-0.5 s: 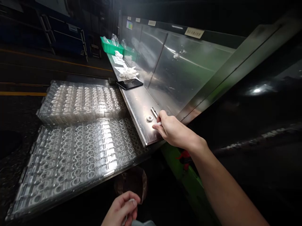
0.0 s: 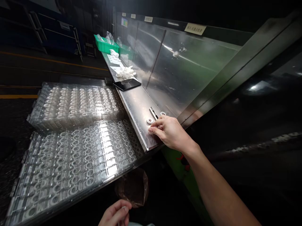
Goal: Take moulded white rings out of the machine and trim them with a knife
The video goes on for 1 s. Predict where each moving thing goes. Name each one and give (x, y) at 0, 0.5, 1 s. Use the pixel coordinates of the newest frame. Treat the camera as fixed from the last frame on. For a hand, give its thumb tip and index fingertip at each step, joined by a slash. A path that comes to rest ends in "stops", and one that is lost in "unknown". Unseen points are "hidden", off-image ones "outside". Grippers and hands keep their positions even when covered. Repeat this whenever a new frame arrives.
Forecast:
thin white ring: (134, 207) (133, 203) (132, 200)
thick white moulded ring: (151, 130) (155, 128) (157, 128)
right hand: (150, 128)/(151, 132) (156, 126)/(159, 135) (181, 156)/(177, 151)

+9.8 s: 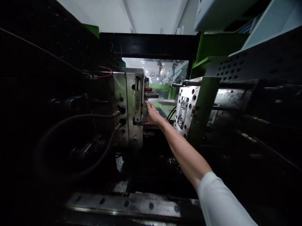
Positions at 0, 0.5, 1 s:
right hand: (147, 117)/(147, 102) (149, 116)/(148, 101) (161, 132)/(156, 130)

